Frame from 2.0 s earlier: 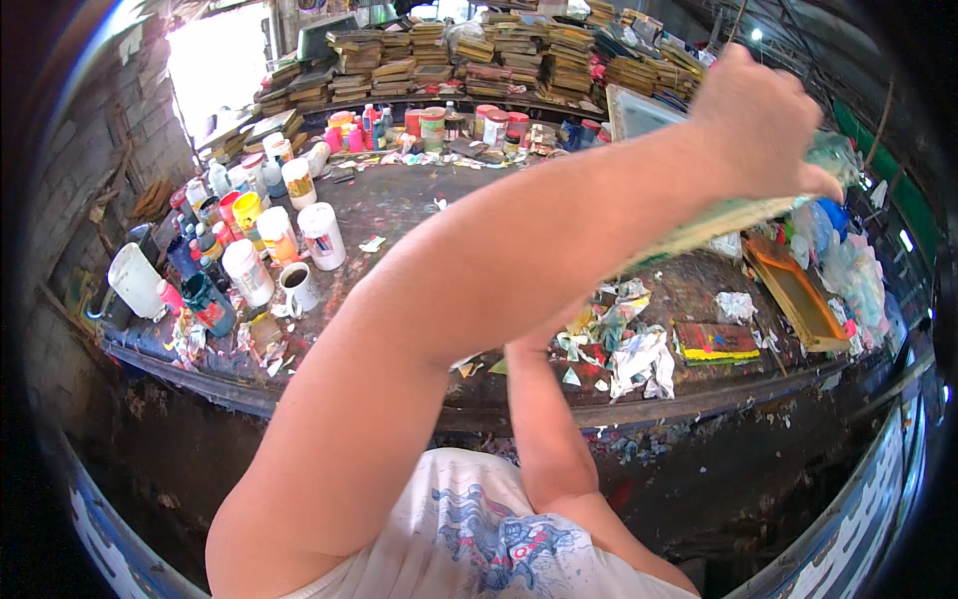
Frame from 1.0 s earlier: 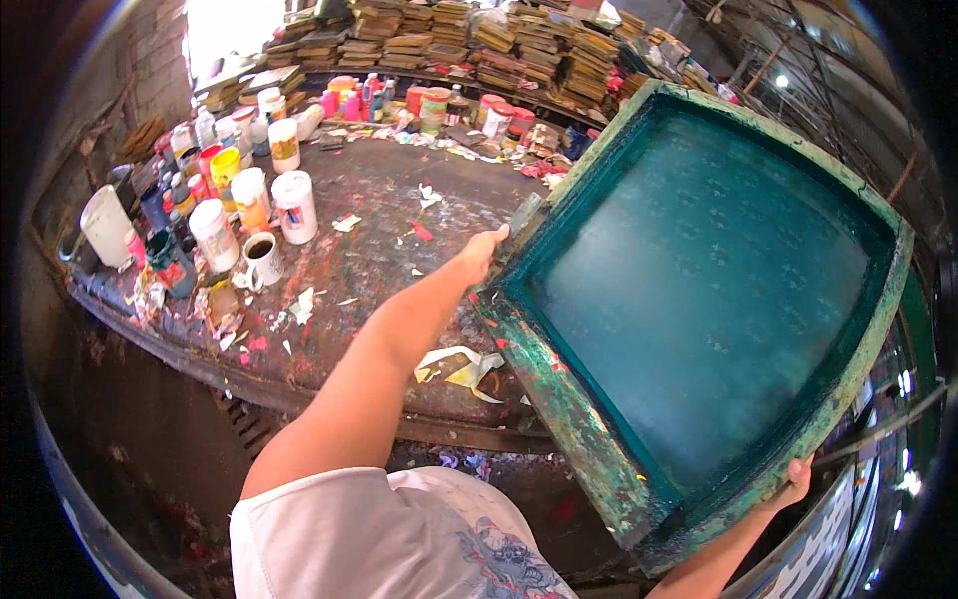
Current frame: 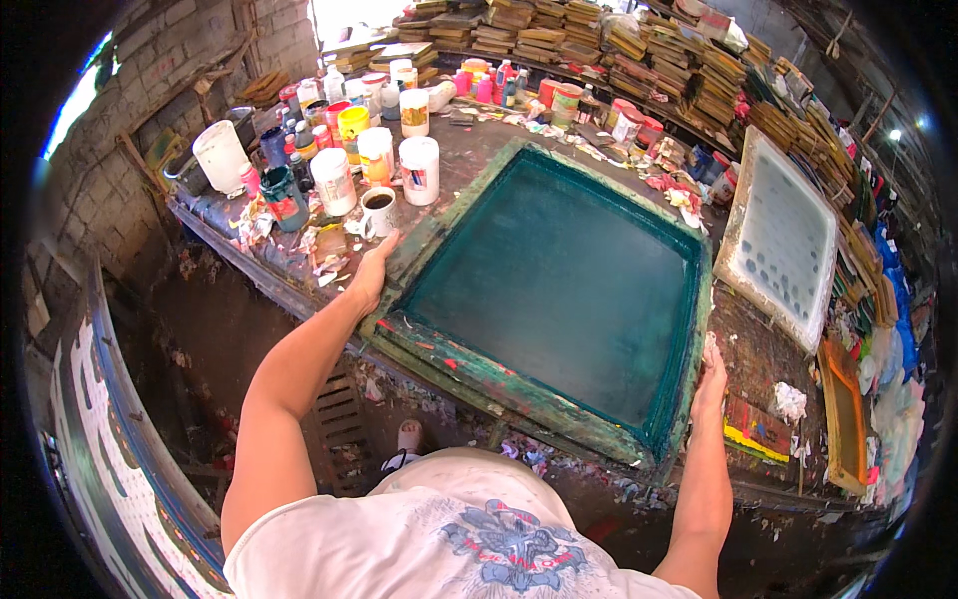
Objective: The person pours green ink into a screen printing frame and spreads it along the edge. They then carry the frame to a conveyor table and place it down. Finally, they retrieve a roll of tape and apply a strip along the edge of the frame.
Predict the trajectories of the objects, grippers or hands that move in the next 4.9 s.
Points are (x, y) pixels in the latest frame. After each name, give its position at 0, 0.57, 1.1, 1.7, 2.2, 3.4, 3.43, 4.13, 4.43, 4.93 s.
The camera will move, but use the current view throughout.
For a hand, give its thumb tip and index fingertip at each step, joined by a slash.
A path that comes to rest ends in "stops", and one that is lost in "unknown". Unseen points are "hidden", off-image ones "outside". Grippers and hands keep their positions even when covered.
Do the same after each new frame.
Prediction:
paint-stained wooden squeegee: (509, 385) (502, 384) (505, 367) (532, 341) (698, 302) (698, 360) (696, 357) (678, 347) stops
green ink jar with red label: (284, 199) (284, 199) (284, 199) (284, 199) (284, 199) (284, 199) (284, 199) (288, 197) (283, 200) (341, 264)
ink spatula: hidden hidden hidden hidden hidden hidden hidden (282, 170) (278, 193) (348, 267)
left hand: (394, 233)/(410, 239) (403, 250)/(409, 267) (361, 270)/(364, 270) (355, 261)/(355, 261) (305, 268)/(311, 265) (290, 293)/(274, 269) (286, 287)/(266, 263) (308, 217)/(284, 197) (298, 225)/(284, 196) (348, 296)/(347, 244)
right hand: (717, 346)/(704, 337) (624, 376)/(623, 365) (553, 397)/(551, 373) (576, 390)/(580, 365) (702, 310)/(711, 312) (699, 352)/(723, 329) (701, 351)/(725, 329) (570, 340)/(583, 305) (525, 350)/(531, 322) (290, 266)/(286, 222)

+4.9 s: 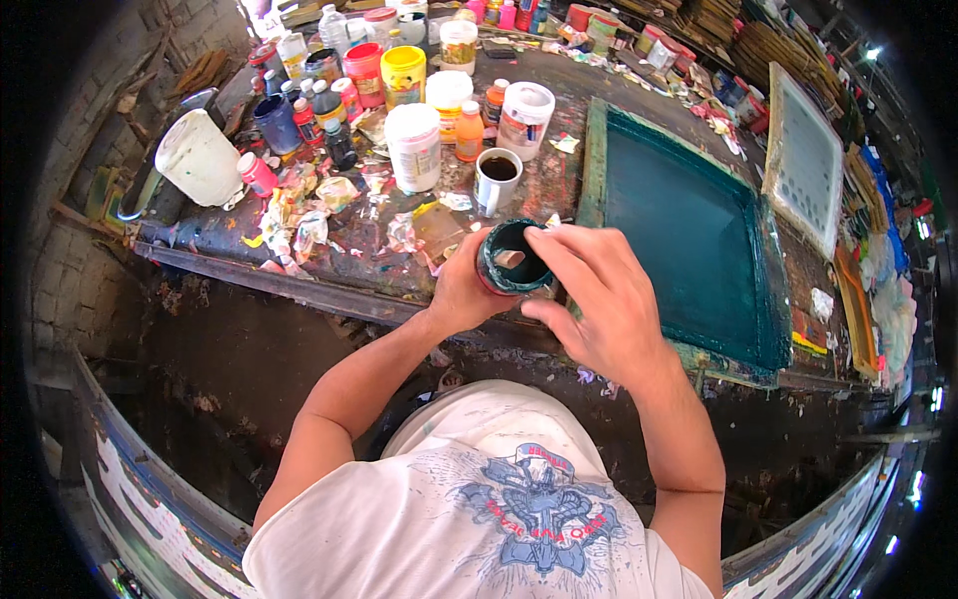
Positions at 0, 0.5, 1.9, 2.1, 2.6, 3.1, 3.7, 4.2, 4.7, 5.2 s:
green ink jar with red label: (513, 261) (526, 271) (531, 271) (529, 273) (544, 260) (620, 259) (740, 298) (776, 318) (785, 323) (773, 330)
ink spatula: (510, 259) (537, 268) (555, 249) (547, 270) (611, 261) (684, 310) (779, 344) (793, 346) (785, 355) (770, 372)
left hand: (520, 295)/(500, 231) (526, 310)/(516, 244) (525, 312)/(515, 243) (525, 314)/(515, 245) (526, 272)/(530, 210) (574, 251)/(609, 202) (695, 273)/(744, 249) (741, 290)/(785, 285) (755, 294)/(793, 295) (745, 301)/(781, 306)
right hand: (538, 305)/(540, 249) (557, 274)/(555, 262) (561, 253)/(563, 238) (553, 271)/(552, 259) (615, 282)/(619, 269) (699, 334)/(708, 326) (788, 367)/(799, 358) (793, 368)/(805, 359) (782, 376)/(795, 363) (772, 395)/(783, 385)

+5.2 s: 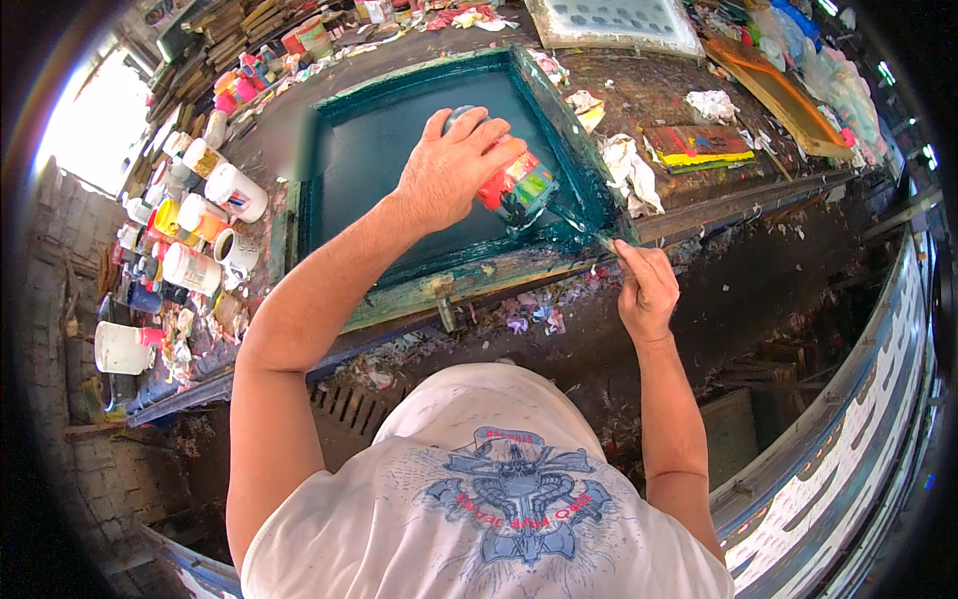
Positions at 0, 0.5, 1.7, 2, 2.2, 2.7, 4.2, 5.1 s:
green ink jar with red label: (513, 184) (420, 216) (281, 267) (307, 248) (336, 244) (404, 217) (460, 200) (413, 184)
ink spatula: (587, 232) (510, 248) (374, 267) (392, 254) (418, 248) (490, 239) (556, 232) (570, 227)
left hand: (470, 179)/(519, 145) (397, 211)/(430, 177) (284, 260)/(293, 223) (300, 245)/(320, 205) (324, 238)/(348, 198) (376, 222)/(407, 178) (415, 206)/(451, 161) (387, 198)/(396, 148)
right hand: (624, 258)/(617, 238) (558, 269)/(535, 249) (431, 272)/(393, 263) (455, 263)/(419, 253) (484, 257)/(449, 247) (554, 256)/(525, 240) (616, 253)/(595, 232) (623, 235)/(609, 218)

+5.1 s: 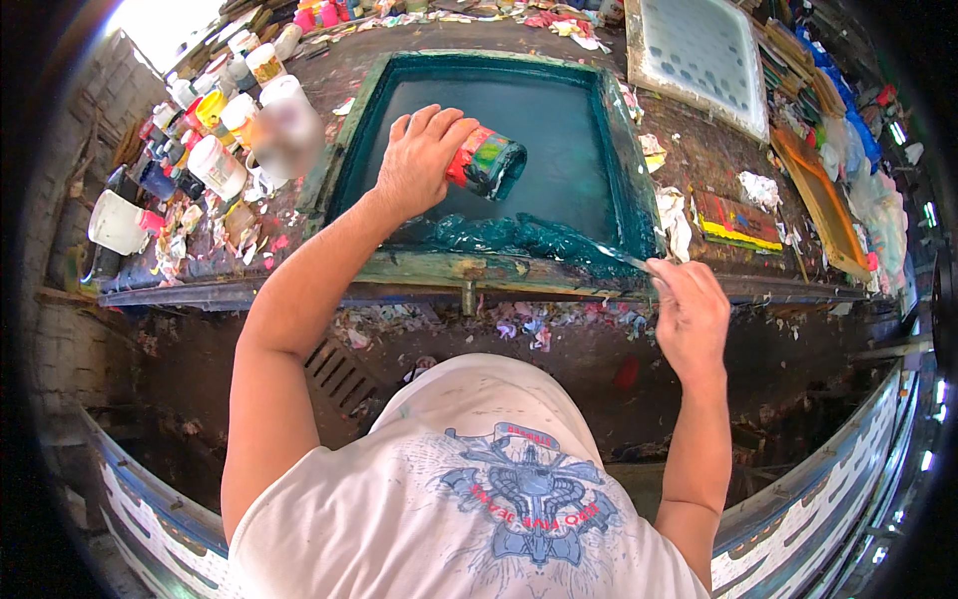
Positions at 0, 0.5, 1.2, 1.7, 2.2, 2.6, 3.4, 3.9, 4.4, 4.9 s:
paint-stained wooden squeegee: (633, 157) (633, 157) (633, 157) (633, 157) (636, 160) (621, 139) (482, 253) (471, 253) (480, 259) (485, 272)
green ink jar with red label: (485, 163) (500, 137) (171, 200) (173, 220) (182, 220) stops
ink spatula: (617, 256) (558, 142) hidden hidden hidden hidden hidden hidden hidden hidden
left hand: (445, 167)/(475, 123) (483, 188)/(471, 120) (219, 207)/(190, 206) (201, 221)/(177, 226) (164, 319)/(168, 328) (191, 360)/(188, 361) (246, 209)/(244, 204) (318, 179)/(315, 164) (302, 174)/(303, 170) (313, 144)/(309, 173)
right hand: (660, 281)/(655, 261) (622, 156)/(598, 101) (656, 207)/(648, 162) (640, 201)/(644, 169) (634, 160)/(653, 156) (624, 149)/(631, 141) (543, 256)/(528, 234) (575, 255)/(576, 226) (665, 238)/(647, 234) (663, 229)/(646, 232)

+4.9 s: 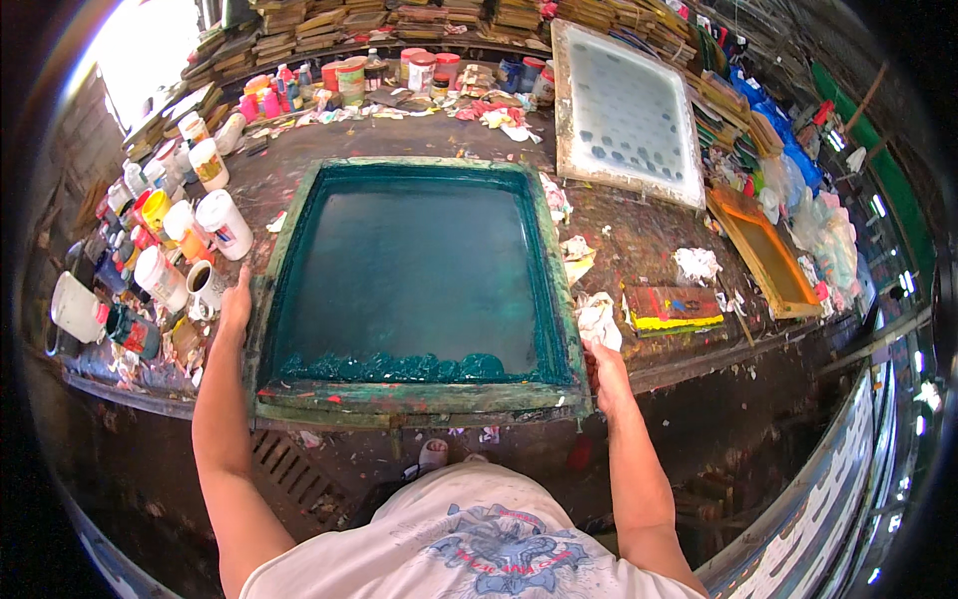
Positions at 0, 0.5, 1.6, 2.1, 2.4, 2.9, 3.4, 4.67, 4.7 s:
green screen printing frame: (412, 282) (482, 275) (827, 374) (849, 402) (857, 399) (860, 366) (863, 348) (865, 304) (865, 303)
paint-stained wooden squeegee: (416, 398) (465, 410) (794, 423) (807, 423) (824, 416) (836, 384) (844, 363) (861, 320) (862, 319)
left hand: (247, 263)/(246, 288) (234, 255)/(236, 259) (793, 246)/(781, 269) (842, 314)/(832, 322) (856, 327)/(845, 333) (856, 304)/(845, 307) (858, 294)/(850, 302) (862, 268)/(858, 273) (862, 268)/(858, 272)
right hand: (592, 337)/(575, 340) (649, 353)/(639, 335) (830, 475)/(827, 468) (831, 505)/(829, 502) (843, 487)/(841, 485) (857, 440)/(855, 439) (864, 412)/(862, 411) (868, 342)/(867, 341) (869, 341)/(867, 339)

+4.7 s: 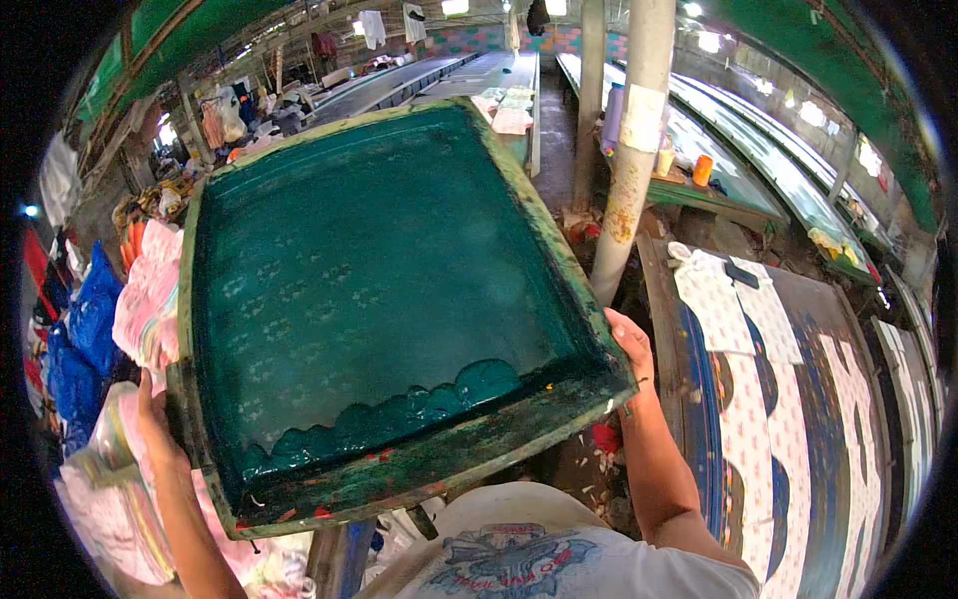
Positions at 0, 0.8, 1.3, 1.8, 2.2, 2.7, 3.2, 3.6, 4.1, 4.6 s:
green screen printing frame: (382, 299) (435, 132) (474, 105) (526, 89) (583, 87) (686, 108) (754, 120) (780, 136) (824, 173) (848, 192)
paint-stained wooden squeegee: (434, 455) (476, 188) (507, 146) (542, 121) (592, 122) (675, 142) (725, 141) (763, 160) (808, 195) (836, 209)
left hand: (145, 374)/(182, 381) (271, 190)/(272, 201) (354, 133)/(344, 146) (412, 109)/(404, 117) (469, 94)/(464, 96) (581, 66)/(571, 65) (672, 63)/(671, 65) (704, 81)/(700, 83) (759, 112)/(757, 115) (793, 131)/(790, 133)
right hand: (613, 335)/(599, 320) (550, 136)/(542, 133) (556, 110)/(549, 108) (601, 101)/(598, 98) (656, 117)/(654, 114) (742, 169)/(742, 169) (797, 192)/(800, 193) (822, 194)/(824, 193) (855, 223)/(856, 222) (874, 234)/(874, 233)

